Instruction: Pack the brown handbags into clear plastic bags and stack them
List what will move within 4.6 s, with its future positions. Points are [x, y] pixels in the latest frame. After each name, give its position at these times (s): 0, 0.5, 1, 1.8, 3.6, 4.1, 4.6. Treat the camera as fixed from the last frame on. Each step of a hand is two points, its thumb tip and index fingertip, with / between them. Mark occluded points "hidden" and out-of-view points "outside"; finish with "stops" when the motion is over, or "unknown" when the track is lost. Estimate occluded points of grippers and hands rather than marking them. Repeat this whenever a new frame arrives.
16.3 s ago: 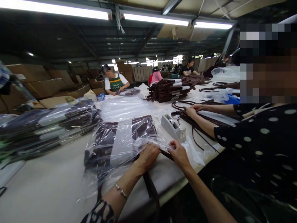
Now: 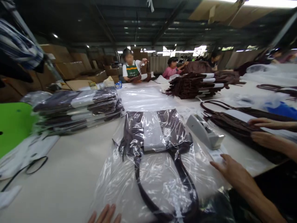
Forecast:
white barcode sticker: [217, 158] [217, 153] [208, 156] [164, 179] [139, 115] [140, 118] [137, 117]
right hand: [212, 160]/[219, 156] [214, 148]/[216, 148] [213, 159]/[213, 151] [166, 167]/[166, 164] [139, 114]/[141, 116] [139, 117]/[141, 119] [138, 125]/[141, 111]

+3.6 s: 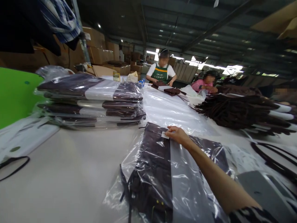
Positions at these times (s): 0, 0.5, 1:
right hand: [165, 133]/[167, 135] [162, 136]/[164, 138] [162, 152]/[172, 132]

